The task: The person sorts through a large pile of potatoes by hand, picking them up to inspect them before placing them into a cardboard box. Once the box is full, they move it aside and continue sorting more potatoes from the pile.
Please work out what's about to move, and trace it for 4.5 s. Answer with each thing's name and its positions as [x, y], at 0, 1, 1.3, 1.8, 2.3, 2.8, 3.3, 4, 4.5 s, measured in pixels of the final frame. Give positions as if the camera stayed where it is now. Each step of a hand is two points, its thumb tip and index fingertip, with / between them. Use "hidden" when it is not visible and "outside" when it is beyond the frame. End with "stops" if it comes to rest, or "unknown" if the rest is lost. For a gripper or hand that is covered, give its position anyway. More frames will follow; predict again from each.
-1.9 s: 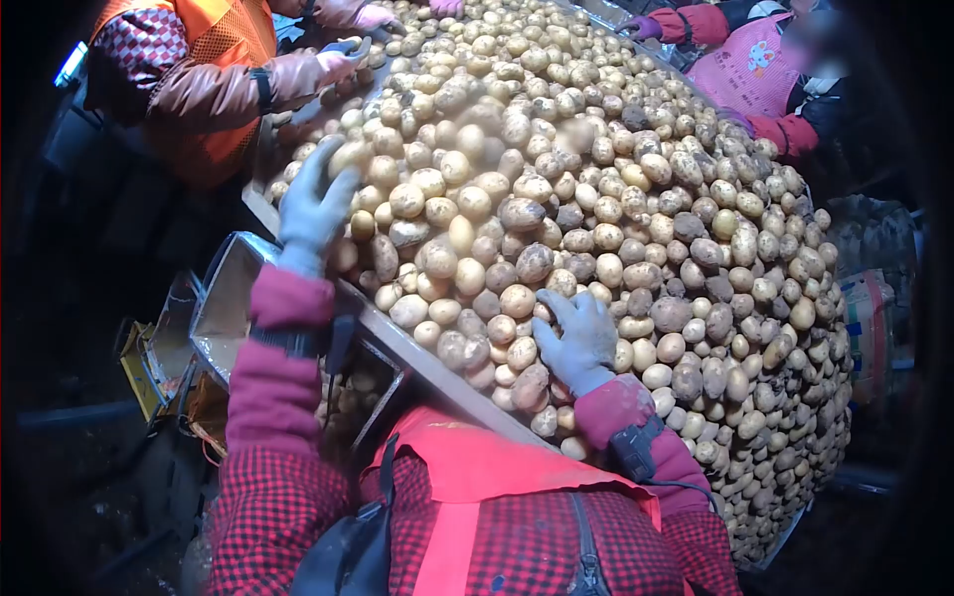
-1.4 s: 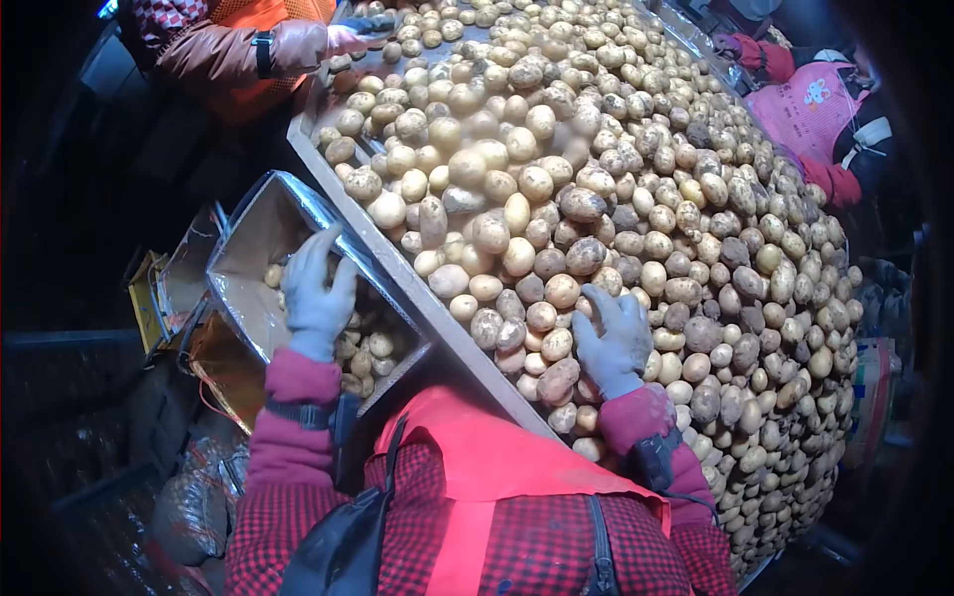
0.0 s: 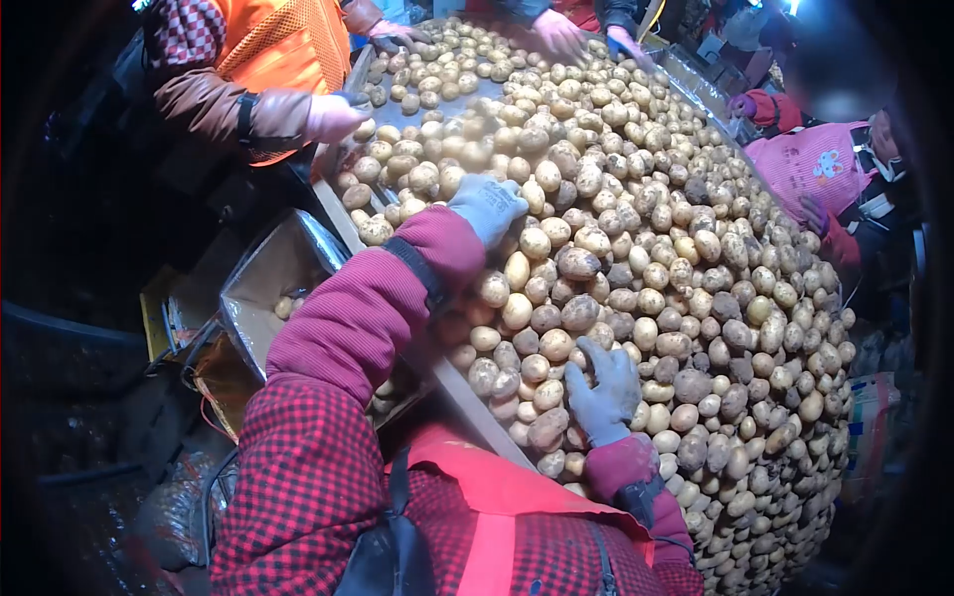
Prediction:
dirt-speckled potato: hidden hidden hidden hidden hidden [364, 188] [272, 305] [282, 312] [282, 312]
left hand: [502, 221]/[513, 212] [297, 304]/[308, 294] [328, 295]/[321, 280] [418, 156]/[406, 137] [428, 142]/[421, 124] [332, 173]/[364, 161] [258, 318]/[248, 309] [328, 323]/[303, 320] [414, 383]/[400, 383]

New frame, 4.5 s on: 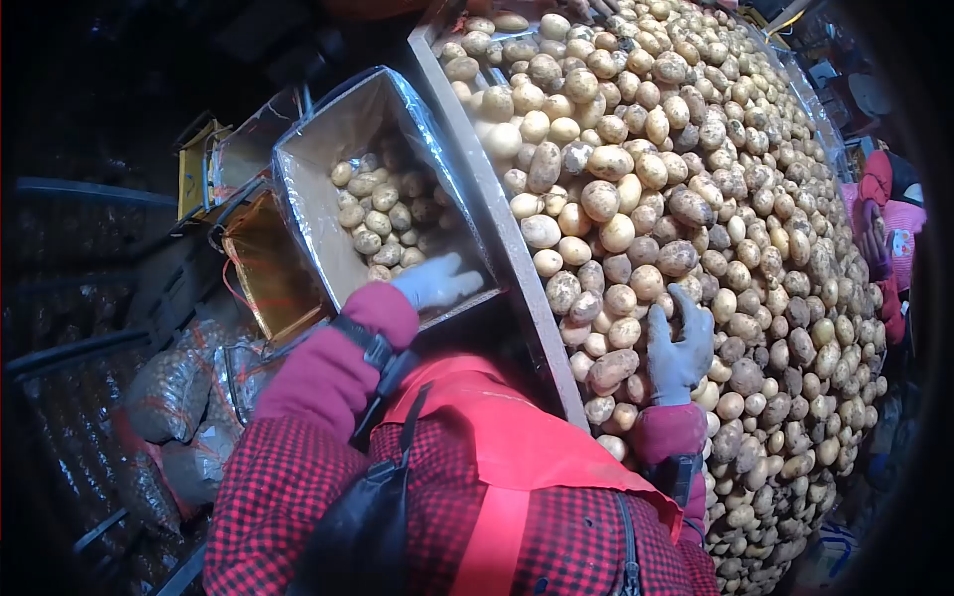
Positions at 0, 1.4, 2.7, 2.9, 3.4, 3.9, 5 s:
small round potato: hidden [705, 399] [720, 421] [719, 419] [719, 419] [720, 421] [715, 415]
left hand: [480, 281]/[459, 278] [616, 396]/[660, 406] [668, 274]/[701, 278] [682, 328]/[716, 334] [651, 377]/[666, 375] [650, 378]/[667, 371] [626, 348]/[646, 340]
right hand: [657, 310]/[673, 288] [734, 406]/[738, 364] [747, 433]/[752, 394] [747, 435]/[752, 395] [747, 429]/[749, 391] [749, 431]/[747, 392] [745, 421]/[742, 383]

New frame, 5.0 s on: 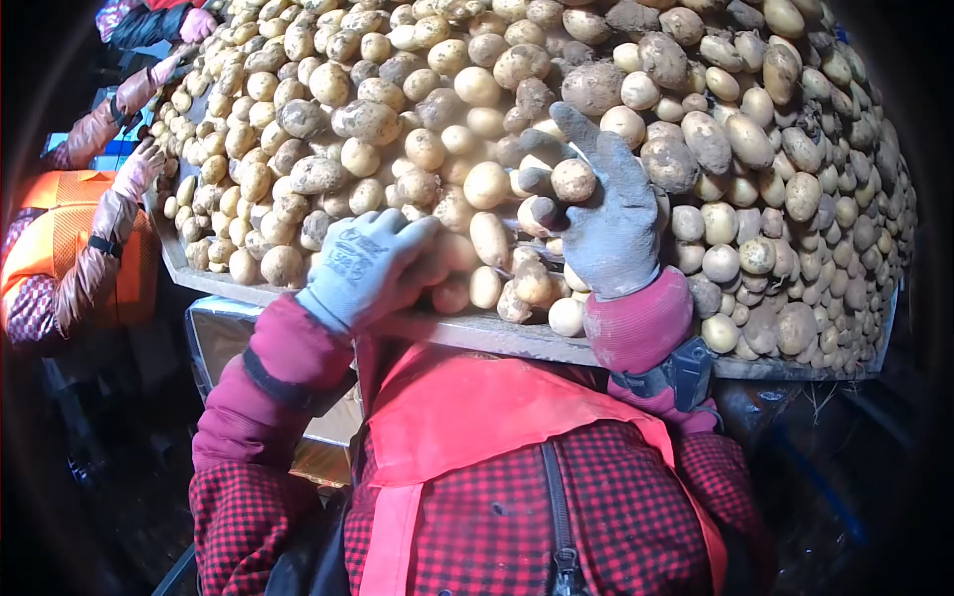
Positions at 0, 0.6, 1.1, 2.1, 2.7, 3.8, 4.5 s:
small round potato: [574, 180] [567, 183] [528, 208] [541, 203] [543, 216] [489, 240] [468, 243]
large yellow potato: hidden hidden hidden hidden [512, 150] [254, 359] [402, 511]
left hand: [424, 260]/[430, 231] [436, 264]/[433, 252] [467, 188]/[466, 156] [468, 10]/outside [491, 157]/[517, 113] [220, 375]/[236, 328] [406, 508]/[392, 515]
right hand: [614, 134]/[555, 113] [600, 143]/[550, 113] [557, 150]/[501, 138] [564, 147]/[510, 138] [553, 173]/[502, 135] [483, 233]/[456, 189] [462, 239]/[431, 204]

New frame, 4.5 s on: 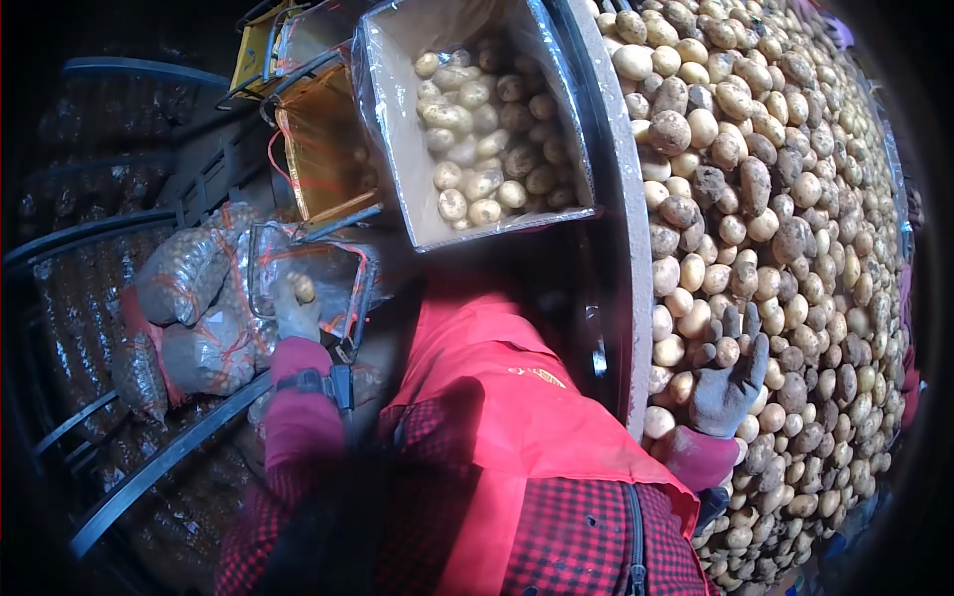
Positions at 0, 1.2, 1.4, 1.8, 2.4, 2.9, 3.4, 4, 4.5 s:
small round potato: [726, 352] [767, 371] [769, 369] [766, 373] [765, 369] stops
left hand: [309, 292]/[293, 278] [864, 310]/[897, 303] [860, 296]/[886, 286] [861, 243]/[872, 233] [868, 211]/[877, 209] [854, 285]/[858, 270] [842, 246]/[855, 242] [877, 226]/[889, 212] [881, 227]/[882, 209]
right hand: [732, 349]/[750, 316] [791, 363]/[787, 328] [788, 360]/[783, 326] [786, 364]/[776, 326] [785, 358]/[774, 324] [780, 355]/[771, 322] [790, 364]/[775, 328] [779, 358]/[769, 321] [784, 357]/[773, 320]

